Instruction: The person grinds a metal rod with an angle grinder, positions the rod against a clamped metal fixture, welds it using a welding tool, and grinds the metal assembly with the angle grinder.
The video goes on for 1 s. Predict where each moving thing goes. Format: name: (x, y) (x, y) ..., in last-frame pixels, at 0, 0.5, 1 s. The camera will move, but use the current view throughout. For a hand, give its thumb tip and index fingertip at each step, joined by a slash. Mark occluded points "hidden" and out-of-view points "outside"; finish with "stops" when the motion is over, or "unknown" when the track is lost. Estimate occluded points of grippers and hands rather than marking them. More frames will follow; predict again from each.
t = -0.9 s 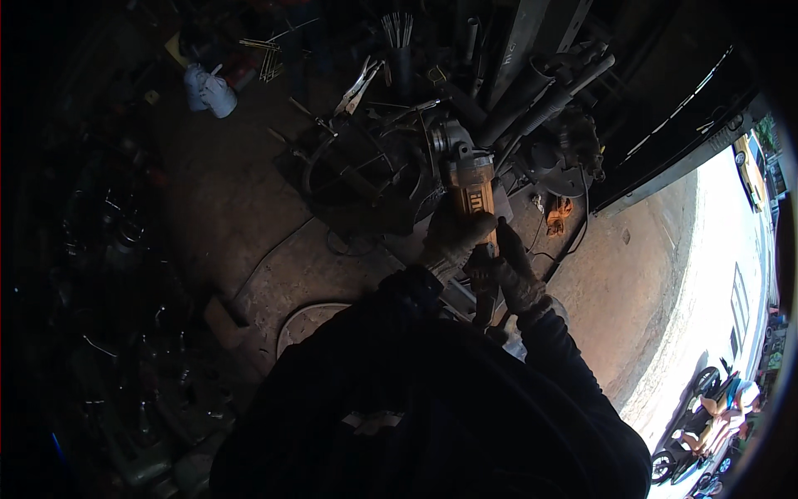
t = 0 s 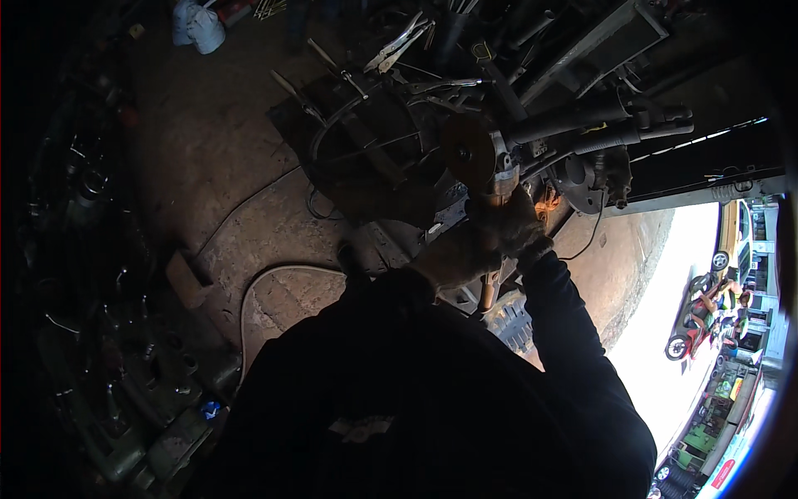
orange angle grinder: (500, 191) (487, 184) (485, 181)
left hand: (498, 258)/(493, 235) (392, 147)/(388, 136) (396, 148)/(391, 145)
right hand: (472, 209)/(480, 179) (463, 203)/(475, 165) (458, 198)/(469, 163)

